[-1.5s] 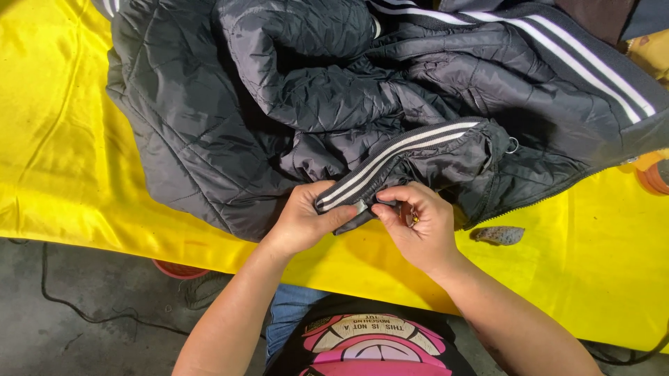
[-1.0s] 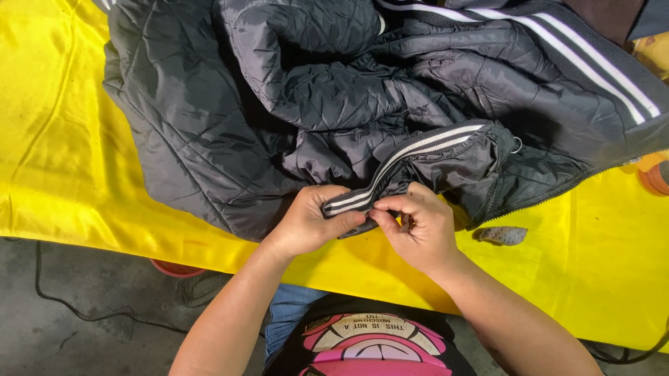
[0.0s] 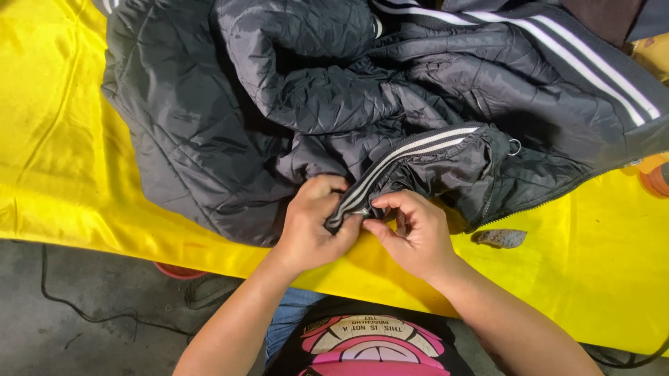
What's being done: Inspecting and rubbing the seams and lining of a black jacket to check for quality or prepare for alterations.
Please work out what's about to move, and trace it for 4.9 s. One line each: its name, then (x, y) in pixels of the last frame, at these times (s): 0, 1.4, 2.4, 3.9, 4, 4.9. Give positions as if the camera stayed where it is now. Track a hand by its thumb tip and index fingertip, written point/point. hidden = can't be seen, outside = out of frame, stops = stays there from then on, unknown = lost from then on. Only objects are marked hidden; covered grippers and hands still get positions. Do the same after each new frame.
small thread snips with pink-wrapped end: (406, 222) (401, 229) hidden hidden hidden (436, 219)
left hand: (356, 212)/(343, 217) (362, 196)/(366, 193) (373, 210)/(363, 201) (371, 206)/(365, 199) (372, 206)/(365, 199) (364, 213)/(365, 195)
right hand: (366, 221)/(374, 204) (376, 230)/(375, 215) (374, 225)/(379, 215) (370, 226)/(381, 217) (370, 226)/(381, 218) (389, 215)/(406, 193)

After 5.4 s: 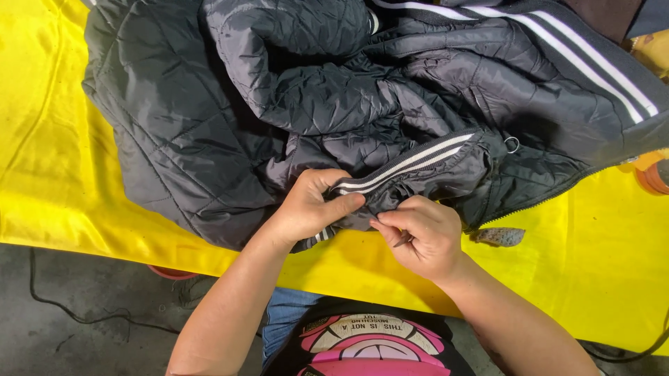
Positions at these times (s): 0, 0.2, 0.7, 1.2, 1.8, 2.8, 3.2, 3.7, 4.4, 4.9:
small thread snips with pink-wrapped end: (403, 239) (406, 240) (400, 250) (414, 249) (413, 247) (428, 229) (428, 231) (420, 236) (415, 243) (417, 237)
left hand: (360, 193)/(361, 197) (354, 186)/(351, 201) (336, 171)/(348, 195) (329, 171)/(345, 191) (327, 169)/(348, 187) (270, 243)/(262, 237) (318, 238)/(301, 210) (332, 219)/(335, 224) (359, 206)/(349, 226) (376, 236)/(358, 198)
right hand: (379, 216)/(380, 217) (379, 217)/(381, 218) (374, 227)/(372, 227) (381, 229)/(381, 228) (380, 227)/(382, 226) (391, 214)/(396, 210) (392, 216)/(396, 214) (373, 239)/(394, 197) (373, 235)/(381, 218) (378, 222)/(382, 224)

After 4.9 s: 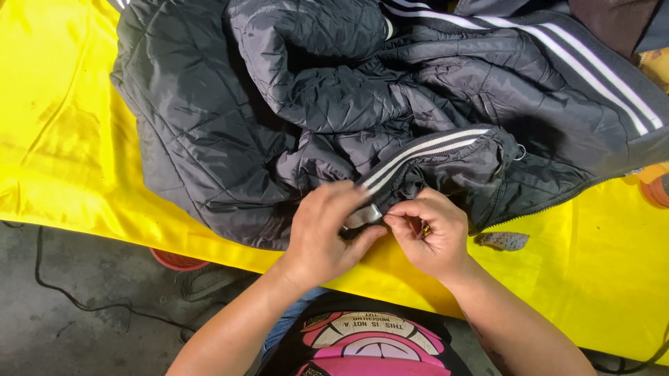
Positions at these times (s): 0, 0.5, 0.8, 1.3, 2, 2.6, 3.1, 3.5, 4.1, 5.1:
small thread snips with pink-wrapped end: (423, 230) (421, 234) (419, 238) (420, 236) (387, 251) (384, 249) (386, 250) (386, 250) (412, 210) (466, 190)
left hand: (383, 227)/(368, 189) (365, 209)/(373, 208) (370, 212)/(376, 211) (369, 206)/(368, 210) (350, 202)/(353, 202) (354, 214)/(354, 219) (360, 223)/(359, 228) (359, 225)/(359, 230) (327, 220)/(318, 201) (329, 205)/(342, 192)
right hand: (386, 214)/(390, 216) (386, 220)/(390, 221) (384, 227)/(387, 229) (384, 227)/(386, 225) (379, 245)/(355, 242) (373, 226)/(356, 242) (371, 227)/(366, 245) (371, 227)/(365, 244) (375, 225)/(402, 167) (435, 179)/(456, 174)

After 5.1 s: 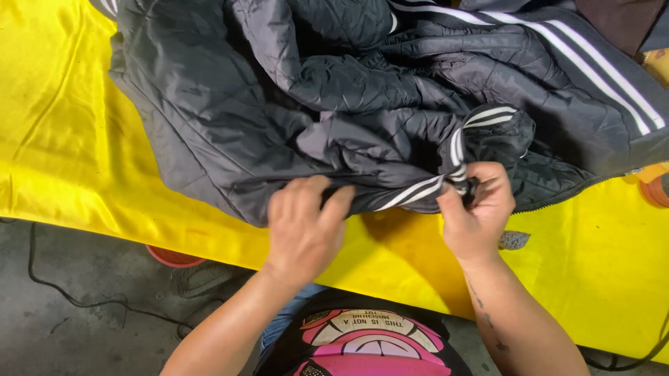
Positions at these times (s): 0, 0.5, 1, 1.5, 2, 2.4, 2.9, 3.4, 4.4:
black quilted jacket with white-striped trim: (364, 109) (366, 108) (364, 108) (363, 109) (364, 110) (365, 104) (375, 90) (363, 99) (350, 110)
small thread snips with pink-wrapped end: (470, 191) (472, 190) (473, 189) (474, 188) (472, 192) (471, 197) (544, 183) (549, 167) (547, 164)
left hand: (332, 204)/(346, 191) (302, 164)/(328, 164) (319, 204)/(333, 186) (379, 225)/(380, 206) (342, 267)/(352, 280) (345, 205)/(328, 194) (303, 158)/(320, 123) (296, 180)/(304, 157) (275, 191)/(252, 217)
right hand: (439, 180)/(460, 175) (442, 183)/(455, 182) (455, 177)/(466, 173) (450, 178)/(465, 174) (446, 183)/(457, 176) (457, 183)/(466, 180) (518, 164)/(529, 164) (519, 146)/(529, 155) (513, 143)/(528, 153)

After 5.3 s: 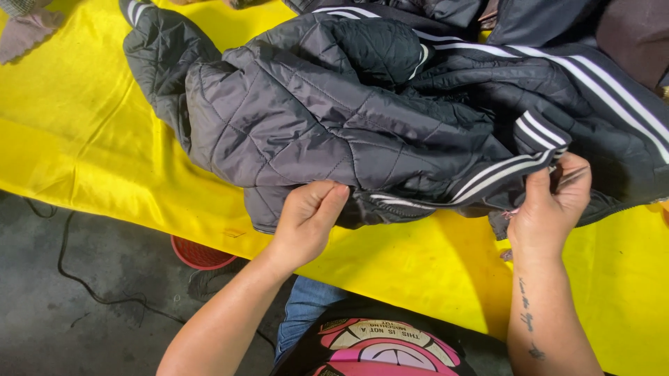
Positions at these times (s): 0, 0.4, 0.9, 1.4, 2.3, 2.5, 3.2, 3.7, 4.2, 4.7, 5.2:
black quilted jacket with white-striped trim: (392, 127) (404, 121) (409, 117) (418, 111) stops
small thread snips with pink-wrapped end: (554, 183) outside (522, 170) (507, 181) (511, 188) (509, 188) (478, 197) (489, 193) stops
left hand: (344, 188)/(325, 216) (457, 206)/(465, 200) (462, 179)/(467, 171) (443, 138)/(438, 147) (458, 149)/(449, 171) (467, 160)/(460, 170) (434, 137)/(435, 159) (444, 143)/(444, 162) (449, 146)/(452, 161) (448, 146)/(451, 163) (456, 153)/(457, 166)
right hand: (538, 158)/(551, 158) outside (501, 146)/(502, 139) (485, 158)/(485, 152) (489, 168)/(480, 169) (487, 167)/(482, 169) (450, 191)/(459, 172) (463, 176)/(473, 156) (465, 173)/(475, 155) (465, 174)/(475, 157) (464, 178)/(474, 161)

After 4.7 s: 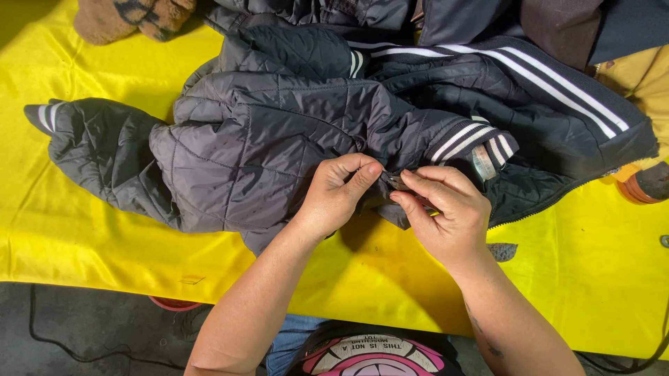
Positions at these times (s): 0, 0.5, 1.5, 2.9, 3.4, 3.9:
small thread snips with pink-wrapped end: (424, 205) (428, 206) (432, 209) (469, 202) (464, 200) (459, 203)
left hand: (378, 160)/(385, 176) (384, 169)/(390, 181) (385, 175)/(389, 186) (354, 152)/(369, 171) (357, 154)/(371, 171) (364, 161)/(370, 173)
right hand: (398, 188)/(403, 170) (399, 191)/(404, 174) (399, 196)/(402, 182) (433, 177)/(442, 179) (416, 182)/(439, 160) (415, 183)/(430, 164)

